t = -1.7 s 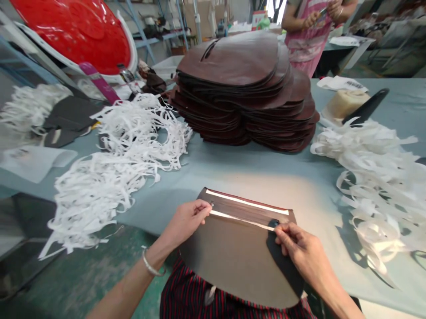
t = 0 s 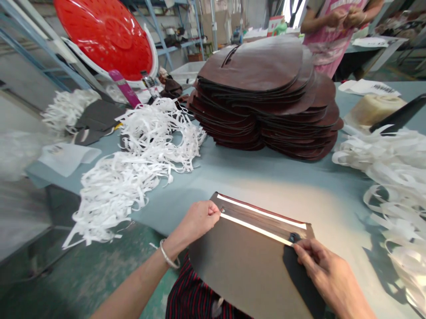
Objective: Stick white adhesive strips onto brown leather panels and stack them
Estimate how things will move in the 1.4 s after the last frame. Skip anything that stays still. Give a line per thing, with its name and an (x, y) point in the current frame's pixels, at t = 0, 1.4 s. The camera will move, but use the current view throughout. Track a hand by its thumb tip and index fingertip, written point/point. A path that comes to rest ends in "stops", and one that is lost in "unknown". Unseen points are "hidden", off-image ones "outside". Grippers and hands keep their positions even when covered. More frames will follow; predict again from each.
left hand: (217, 214)/(217, 219) (227, 240)/(238, 222)

